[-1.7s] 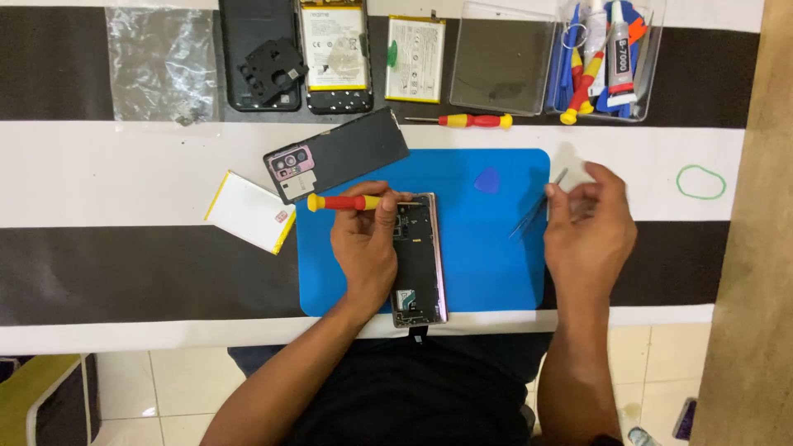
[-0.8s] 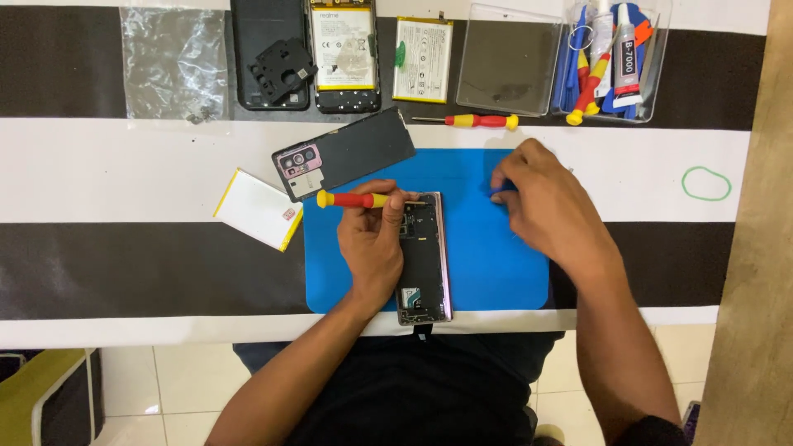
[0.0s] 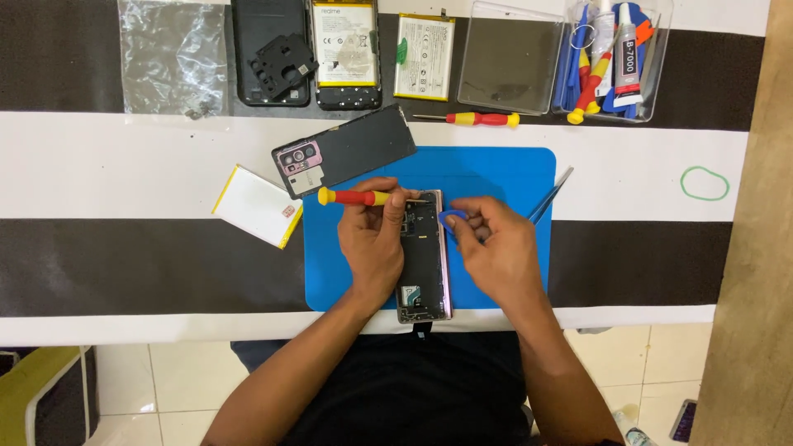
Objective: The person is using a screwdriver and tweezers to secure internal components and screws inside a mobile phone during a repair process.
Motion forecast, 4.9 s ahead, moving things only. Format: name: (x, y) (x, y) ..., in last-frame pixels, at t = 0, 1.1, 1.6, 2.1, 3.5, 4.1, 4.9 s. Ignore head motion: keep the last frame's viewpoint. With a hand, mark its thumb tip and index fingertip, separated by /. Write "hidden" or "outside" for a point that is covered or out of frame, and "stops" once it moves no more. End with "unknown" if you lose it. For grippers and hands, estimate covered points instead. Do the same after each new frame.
blue triangular pry pick: (451, 219) (444, 232) (446, 232) (446, 230) (447, 227) (446, 224) (443, 200)
right hand: (455, 219)/(452, 204) (452, 226)/(443, 220) (452, 224)/(445, 218) (450, 222)/(443, 216) (451, 223)/(449, 215) (449, 216)/(449, 211) (449, 194)/(449, 189)

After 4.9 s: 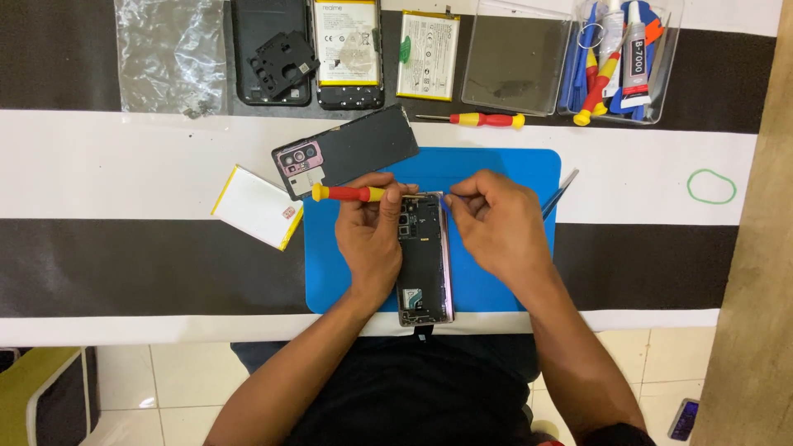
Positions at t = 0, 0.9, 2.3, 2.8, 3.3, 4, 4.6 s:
blue triangular pry pick: (446, 202) (450, 196) (449, 215) (449, 214) (449, 217) (449, 226) (456, 228)
right hand: (453, 196)/(452, 191) (451, 186)/(443, 179) (454, 207)/(446, 199) (452, 204)/(448, 196) (453, 207)/(448, 200) (454, 218)/(448, 212) (545, 186)/(568, 181)

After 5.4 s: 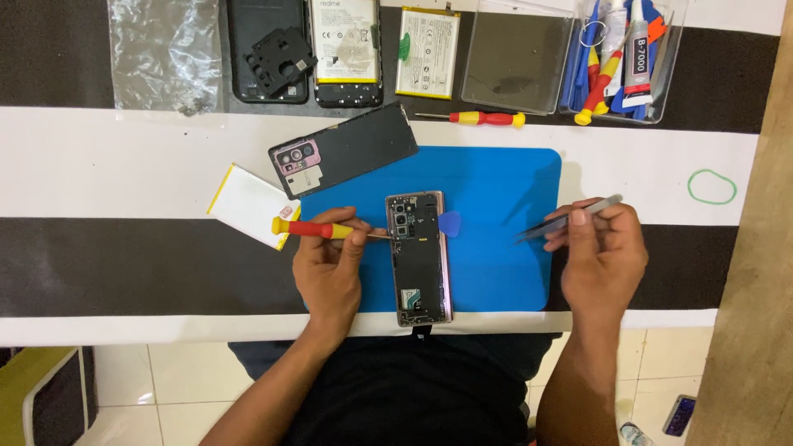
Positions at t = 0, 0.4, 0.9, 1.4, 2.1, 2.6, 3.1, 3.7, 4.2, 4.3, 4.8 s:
red and yellow screwdriver: (323, 230) (337, 243) (355, 198) (371, 200) (379, 198) (465, 194) (461, 160) (461, 163) (464, 167) (463, 169) (473, 191)
metal tweezers: (569, 219) (538, 227) (474, 283) (498, 281) (516, 216) (523, 224) stops
left hand: (355, 230)/(348, 212) (363, 230)/(373, 223) (384, 204)/(396, 194) (404, 212)/(409, 197) (419, 209)/(409, 194) (480, 218)/(465, 200) (467, 192)/(467, 162) (468, 198)/(468, 164) (469, 201)/(471, 168) (470, 202)/(471, 169) (462, 203)/(478, 182)
right hand: (582, 210)/(573, 208) (515, 239)/(527, 234) (462, 295)/(460, 291) (486, 299)/(483, 291) (515, 228)/(525, 226) (470, 217)/(503, 165) (455, 173)/(471, 123) (456, 173)/(472, 126) (459, 175)/(475, 133) (459, 177)/(474, 135) (466, 194)/(477, 171)

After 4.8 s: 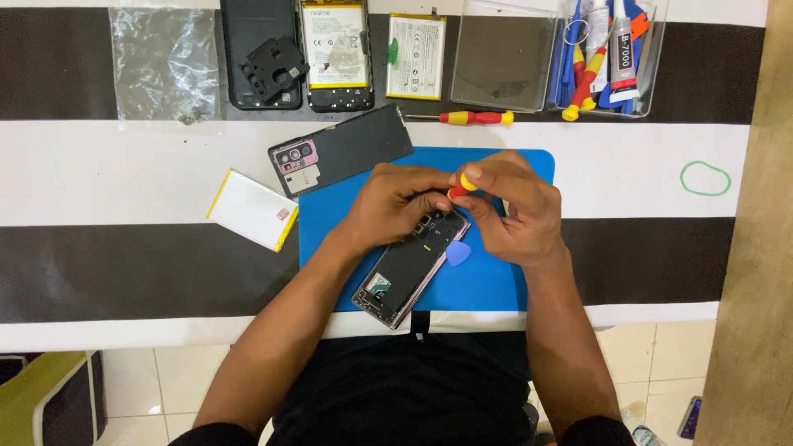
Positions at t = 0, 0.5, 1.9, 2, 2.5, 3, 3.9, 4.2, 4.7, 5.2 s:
left hand: (452, 201)/(466, 180) (458, 206)/(458, 195) (426, 158)/(441, 155) (419, 153)/(439, 154) (459, 198)/(474, 187) (466, 228)/(468, 178) (469, 218)/(472, 190) (465, 211)/(474, 190) (466, 194)/(482, 181) (434, 204)/(423, 201)
right hand: (454, 192)/(463, 167) (446, 209)/(464, 186) (458, 187)/(484, 183) (465, 191)/(484, 185) (458, 195)/(469, 179) (455, 190)/(471, 173) (462, 200)/(477, 182) (461, 200)/(476, 182) (461, 198)/(476, 181) (464, 192)/(483, 176)

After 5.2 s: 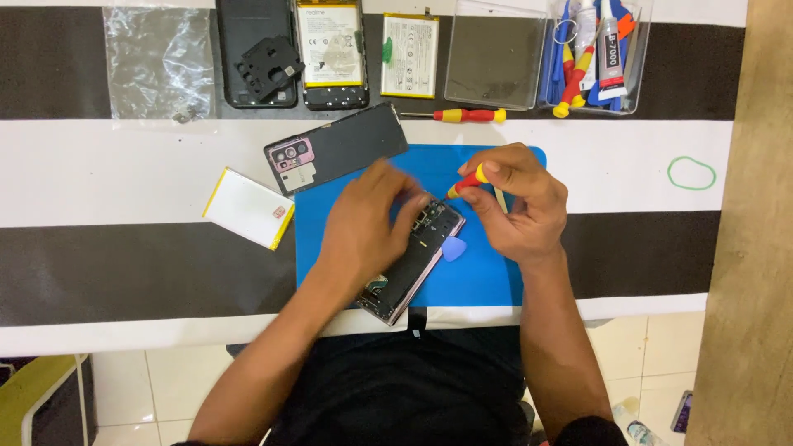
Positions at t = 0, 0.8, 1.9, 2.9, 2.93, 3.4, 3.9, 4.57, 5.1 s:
red and yellow screwdriver: (467, 182) (470, 183) (468, 183) (472, 182) (471, 182) (465, 180) (541, 226) (481, 267) (515, 251)
black film sheet: (406, 265) (406, 265) (406, 262) (440, 276) (439, 277) (438, 282) (463, 260) stops
left hand: (431, 199)/(419, 196) (407, 296)/(377, 264) (407, 289)/(386, 248) (457, 337)/(451, 309) (456, 338)/(451, 312) (446, 343)/(453, 327) (399, 311)/(382, 269) (387, 285)/(372, 251) (406, 281)/(396, 253)
right hand: (460, 186)/(479, 169) (469, 185)/(493, 164) (468, 186)/(490, 165) (473, 185)/(496, 166) (472, 185)/(496, 166) (460, 191)/(485, 161) (546, 191)/(557, 170) (466, 253)/(438, 218) (498, 235)/(484, 201)

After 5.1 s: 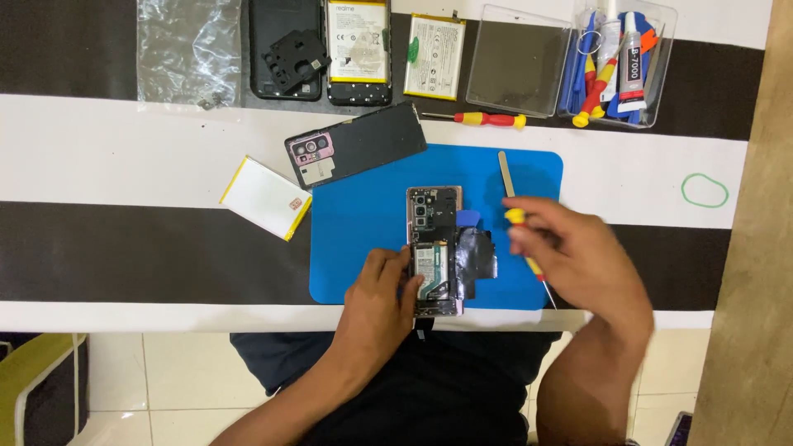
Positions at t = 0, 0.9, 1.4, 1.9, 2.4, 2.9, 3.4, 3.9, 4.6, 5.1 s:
red and yellow screwdriver: (529, 254) (511, 231) (545, 221) (555, 214) (505, 205) (478, 174) (481, 180) (478, 178) (501, 240) (499, 240)
blue triangular pry pick: (468, 219) (471, 217) (498, 212) (499, 197) stops
left hand: (418, 278)/(409, 250) (430, 224)/(444, 201) (431, 224)/(444, 202) (395, 215)/(430, 192) (386, 207)/(417, 180) (394, 205)/(418, 184) (394, 204)/(418, 183) (395, 204)/(417, 184) (405, 212)/(424, 190) (416, 230)/(441, 235)
right hand: (514, 237)/(501, 203) (482, 215)/(483, 226) (513, 204)/(512, 214) (553, 205)/(561, 161) (500, 202)/(532, 179) (477, 171)/(502, 147) (480, 177)/(508, 151) (476, 174)/(501, 151) (502, 237)/(537, 223) (498, 237)/(531, 221)

